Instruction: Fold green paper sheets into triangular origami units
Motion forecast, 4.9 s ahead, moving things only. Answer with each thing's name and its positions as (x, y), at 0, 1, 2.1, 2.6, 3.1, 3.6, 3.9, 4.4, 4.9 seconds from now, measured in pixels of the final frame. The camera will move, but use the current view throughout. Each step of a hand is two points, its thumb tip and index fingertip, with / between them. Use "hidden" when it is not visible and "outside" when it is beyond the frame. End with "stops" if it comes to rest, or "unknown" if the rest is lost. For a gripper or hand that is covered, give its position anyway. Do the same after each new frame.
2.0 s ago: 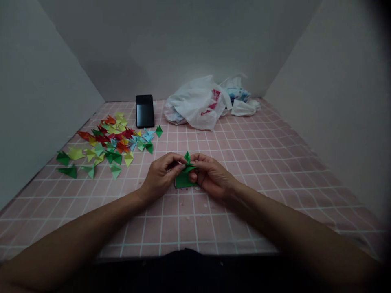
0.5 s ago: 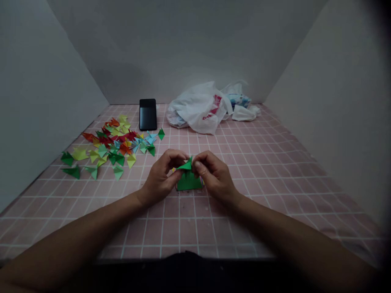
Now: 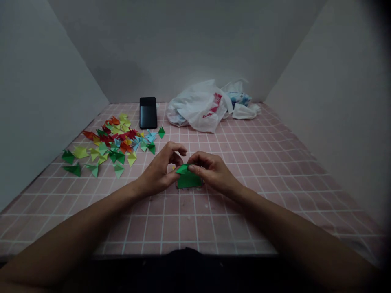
green folded origami paper: (183, 169) (189, 159) (189, 161) (188, 162) (188, 164) (189, 167) (190, 171) (193, 167) (193, 168)
left hand: (184, 170)/(187, 155) (187, 167)/(185, 158) (186, 166)/(186, 164) (184, 166)/(185, 167) (182, 165)/(185, 166) (185, 168)/(186, 166) (187, 172)/(188, 169) (188, 170)/(192, 167) (188, 172)/(194, 177)
right hand: (188, 167)/(189, 168) (189, 163)/(193, 167) (189, 167)/(191, 166) (189, 167)/(190, 167) (191, 167)/(193, 173) (191, 162)/(193, 160) (189, 162)/(193, 167) (192, 159)/(196, 166) (192, 159)/(197, 167)

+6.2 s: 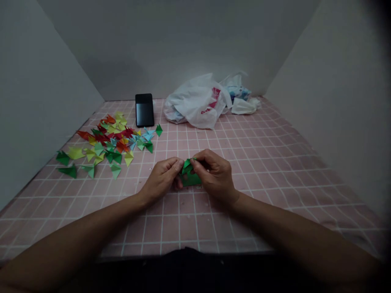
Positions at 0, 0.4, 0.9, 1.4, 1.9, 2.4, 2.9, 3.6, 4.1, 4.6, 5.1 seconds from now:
left hand: (187, 160)/(183, 174) (190, 161)/(187, 172) (190, 164)/(186, 172) (192, 167)/(185, 177) (185, 166)/(182, 172) (186, 163)/(183, 164) (185, 163)/(182, 166) (187, 164)/(183, 169) (186, 166)/(183, 167) (185, 165)/(181, 168) (185, 163)/(183, 168)
right hand: (192, 160)/(194, 168) (192, 161)/(194, 169) (191, 161)/(193, 168) (191, 162)/(193, 170) (189, 161)/(194, 164) (192, 158)/(197, 163) (186, 164)/(191, 165) (186, 165)/(190, 171) (187, 164)/(190, 171) (188, 167)/(192, 173) (187, 168)/(192, 173)

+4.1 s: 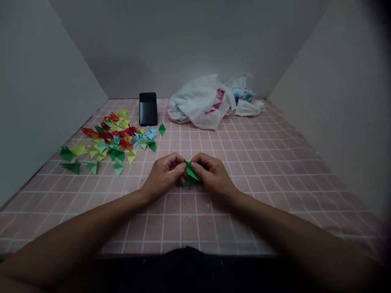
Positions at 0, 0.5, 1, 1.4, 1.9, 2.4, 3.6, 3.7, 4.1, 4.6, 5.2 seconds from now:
green folded origami paper: (190, 171) (189, 171) (189, 171) (188, 172) (189, 173) (191, 170) (190, 172) (189, 174) (189, 176) (186, 166) (189, 163)
left hand: (189, 166)/(185, 167) (189, 165)/(184, 168) (188, 163)/(186, 168) (191, 164)/(185, 168) (189, 161)/(184, 165) (189, 164)/(185, 165) (191, 165)/(185, 167) (190, 163)/(186, 168) (190, 163)/(186, 167) (184, 156)/(181, 161) (184, 158)/(180, 160)
right hand: (190, 164)/(192, 171) (191, 167)/(194, 173) (190, 168)/(195, 173) (191, 169)/(195, 174) (188, 165)/(192, 172) (191, 160)/(195, 170) (190, 163)/(194, 172) (191, 164)/(194, 173) (189, 165)/(193, 172) (187, 168)/(188, 159) (193, 157)/(192, 159)

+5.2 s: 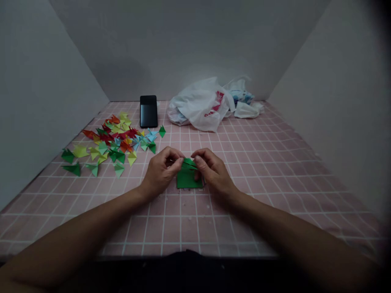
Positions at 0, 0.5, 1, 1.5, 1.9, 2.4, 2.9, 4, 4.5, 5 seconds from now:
green folded origami paper: (189, 164) (188, 162) (186, 165) (186, 167) (189, 168) (190, 168) (189, 164) (186, 157) (180, 165) (185, 166)
left hand: (183, 159)/(180, 162) (187, 164)/(188, 164) (186, 164)/(188, 166) (185, 165)/(186, 167) (188, 166)/(187, 165) (193, 167)/(188, 174) (191, 167)/(186, 173) (189, 161)/(187, 161) (184, 157)/(175, 163) (186, 158)/(178, 168)
right hand: (193, 158)/(192, 161) (191, 165)/(193, 170) (191, 168)/(189, 174) (191, 168)/(192, 176) (192, 165)/(194, 171) (190, 162)/(196, 169) (189, 163)/(195, 169) (190, 160)/(195, 168) (182, 172)/(187, 177) (185, 166)/(191, 172)

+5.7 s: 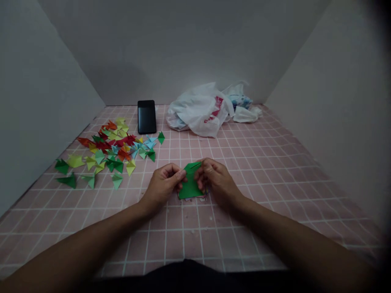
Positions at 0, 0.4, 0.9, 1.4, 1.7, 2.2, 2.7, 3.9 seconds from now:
green folded origami paper: (192, 169) (192, 172) (189, 170) (191, 172) (190, 175) (190, 174) (190, 177) (191, 174)
left hand: (188, 171)/(183, 179) (190, 171)/(183, 179) (190, 170)/(185, 181) (192, 179)/(188, 176) (188, 177)/(187, 175) stops
right hand: (199, 161)/(197, 175) (188, 176)/(192, 184) (190, 175)/(191, 180) (190, 178)/(195, 182) (190, 178)/(195, 182) (190, 179)/(197, 183) (193, 181)/(194, 181) (191, 179)/(193, 181)

